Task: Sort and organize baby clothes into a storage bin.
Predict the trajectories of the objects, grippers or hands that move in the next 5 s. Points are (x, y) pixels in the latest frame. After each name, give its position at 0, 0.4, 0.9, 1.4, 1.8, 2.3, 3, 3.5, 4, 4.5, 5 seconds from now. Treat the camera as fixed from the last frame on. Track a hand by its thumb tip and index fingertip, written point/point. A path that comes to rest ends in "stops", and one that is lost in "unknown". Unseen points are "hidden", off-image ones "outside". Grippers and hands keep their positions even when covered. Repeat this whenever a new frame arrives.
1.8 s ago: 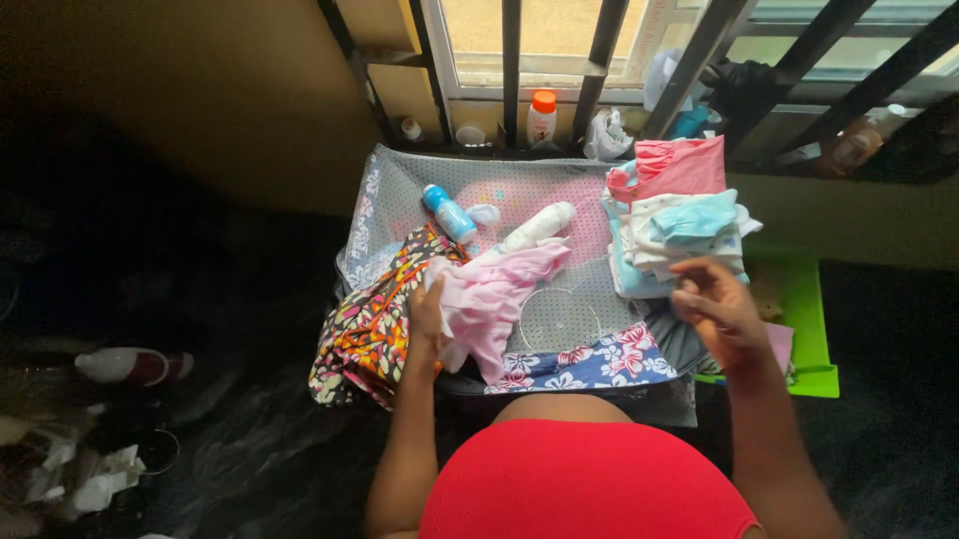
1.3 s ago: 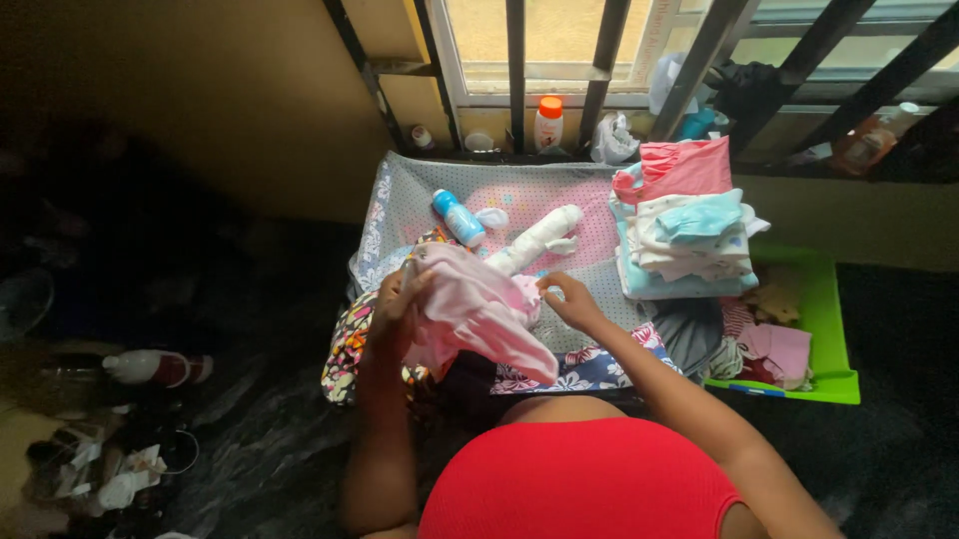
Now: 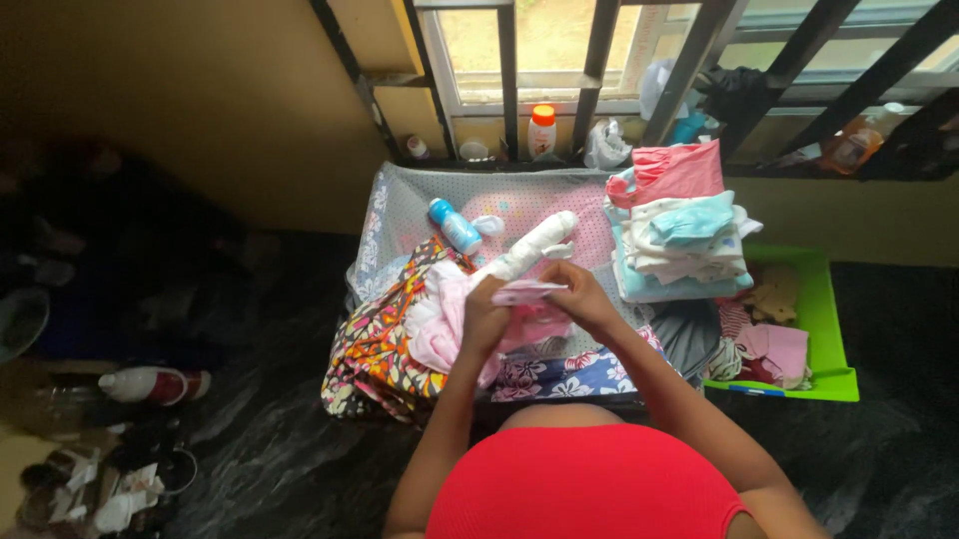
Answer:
light pink baby onesie: (487, 314) (492, 324) (515, 331) (525, 322) (530, 325) (535, 323) (463, 308) (453, 323) (449, 312) (480, 314) (478, 316)
left hand: (511, 298)/(516, 292) (494, 305)/(515, 297) (527, 317)/(528, 309) (504, 304)/(500, 295) (525, 319)/(524, 287) (535, 315)/(532, 301) (366, 261)/(360, 266) (399, 315)/(393, 312) (496, 326)/(490, 287) (514, 327)/(514, 315) (479, 308)/(482, 306)
right hand: (543, 292)/(542, 284) (548, 327)/(533, 317) (565, 319)/(532, 305) (571, 304)/(545, 278) (582, 295)/(552, 284) (570, 315)/(542, 294) (588, 307)/(573, 312) (495, 316)/(497, 291) (499, 300)/(508, 294) (549, 311)/(545, 297) (516, 333)/(515, 325)

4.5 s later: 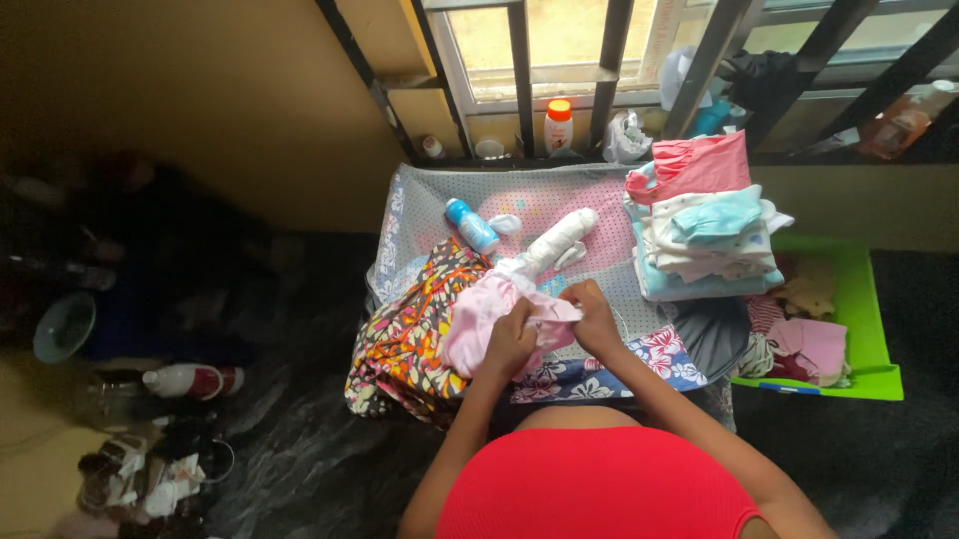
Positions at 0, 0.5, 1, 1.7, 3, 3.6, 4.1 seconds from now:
light pink baby onesie: (498, 314) (495, 317) (515, 322) (523, 316) (500, 242) (513, 299) (511, 307)
left hand: (531, 327)/(531, 316) (497, 308)/(500, 306) (533, 318)/(534, 308) (525, 310)/(526, 291) (277, 151)/(280, 146) (368, 333)/(371, 330) (372, 356)/(373, 337)
right hand: (568, 311)/(563, 297) (533, 334)/(533, 326) (562, 306)/(551, 304) (577, 318)/(546, 301) (674, 199)/(659, 185) (627, 341)/(629, 350) (611, 359)/(614, 362)

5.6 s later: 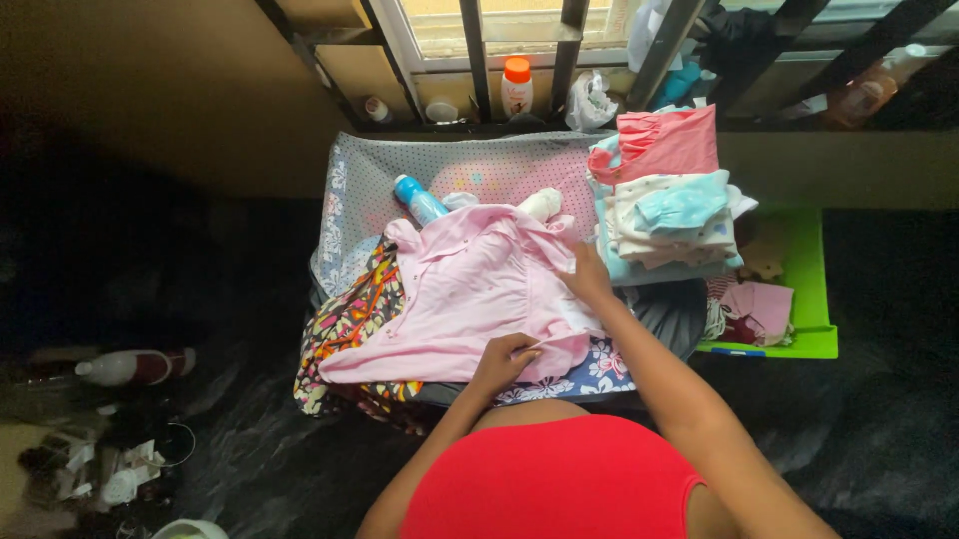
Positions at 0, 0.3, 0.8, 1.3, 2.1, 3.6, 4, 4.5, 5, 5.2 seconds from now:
left hand: (537, 354)/(537, 346) (538, 355)/(541, 346) (541, 360)/(548, 349) (539, 355)/(542, 347) (579, 343)/(581, 336) (561, 330)/(557, 329) (564, 334)/(562, 331) (563, 333)/(561, 330) (564, 335)/(547, 322) (563, 335)/(542, 321)
right hand: (561, 266)/(569, 251) (570, 279)/(570, 265) (601, 304)/(600, 300) (573, 299)/(573, 291) (593, 328)/(590, 322) (569, 337)/(571, 324) (571, 335)/(574, 324) (571, 335)/(574, 326) (570, 336)/(573, 333) (569, 339)/(574, 336)

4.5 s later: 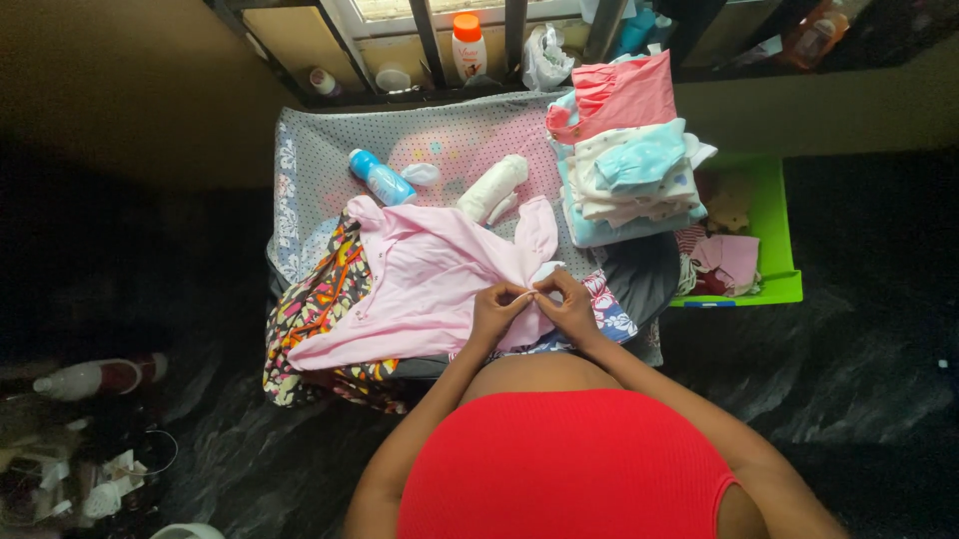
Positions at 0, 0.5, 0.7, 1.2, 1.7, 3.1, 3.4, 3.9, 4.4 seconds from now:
left hand: (531, 297)/(529, 295) (531, 299)/(513, 288) (529, 299)/(508, 287) (525, 300)/(511, 292) (518, 322)/(521, 313) (498, 307)/(496, 305) (504, 308)/(492, 301) (509, 308)/(502, 304) (469, 282)/(478, 275)
right hand: (536, 297)/(539, 289) (537, 299)/(539, 296) (535, 301)/(539, 299) (536, 296)/(541, 293) (533, 279)/(537, 268) (513, 308)/(513, 298) (512, 313)/(513, 297) (515, 311)/(519, 299) (528, 301)/(531, 305)

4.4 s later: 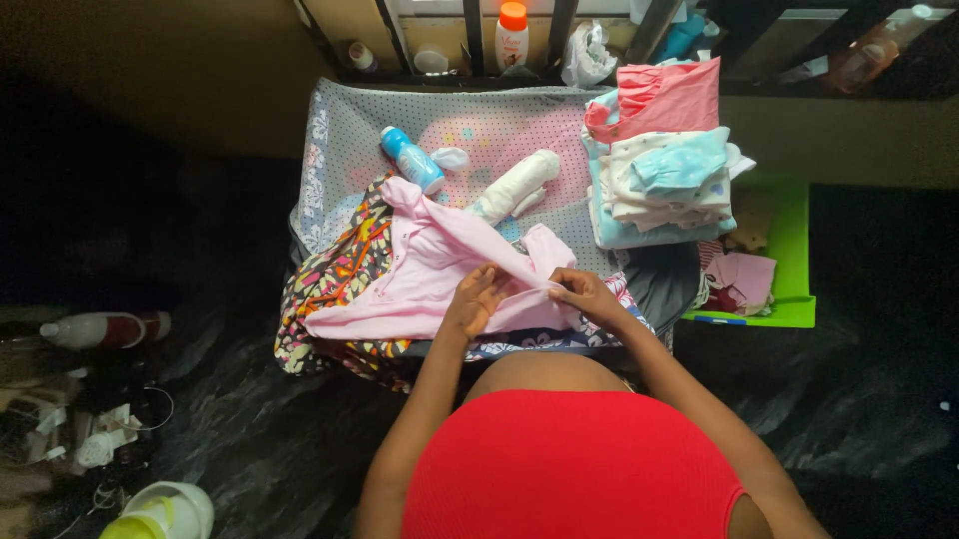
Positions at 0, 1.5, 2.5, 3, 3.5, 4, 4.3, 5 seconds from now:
left hand: (490, 270)/(499, 264) (515, 248)/(518, 236) (493, 264)/(495, 268) (506, 304)/(495, 285) (513, 300)/(510, 294) (504, 292)/(502, 285) stops
right hand: (549, 294)/(551, 299) (558, 294)/(560, 297) (516, 273)/(520, 269) (524, 273)/(525, 266) (521, 282)/(519, 276) (518, 286)/(518, 280) (517, 285)/(518, 279) (512, 296)/(518, 282)

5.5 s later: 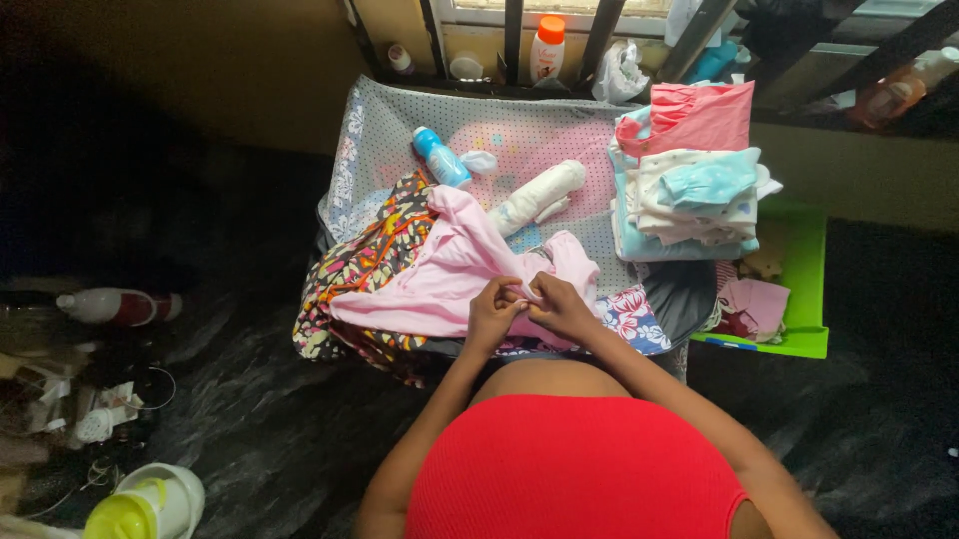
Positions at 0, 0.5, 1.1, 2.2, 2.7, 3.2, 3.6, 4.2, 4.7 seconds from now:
light pink baby onesie: (462, 274) (493, 275) (487, 275) (490, 274) stops
left hand: (524, 303)/(519, 282) (511, 319)/(498, 301) (533, 328)/(527, 316) (520, 301)/(518, 295) (516, 299)/(509, 294) (520, 305)/(516, 296) (516, 313)/(516, 299) (510, 315)/(505, 309) (499, 305)/(497, 298)
right hand: (529, 306)/(541, 293) (575, 294)/(566, 277) (545, 284)/(550, 276) (529, 298)/(528, 294) (524, 308)/(528, 294) (529, 306)/(533, 293) (533, 310)/(535, 296) (536, 281)/(545, 275) (513, 281)/(520, 272)

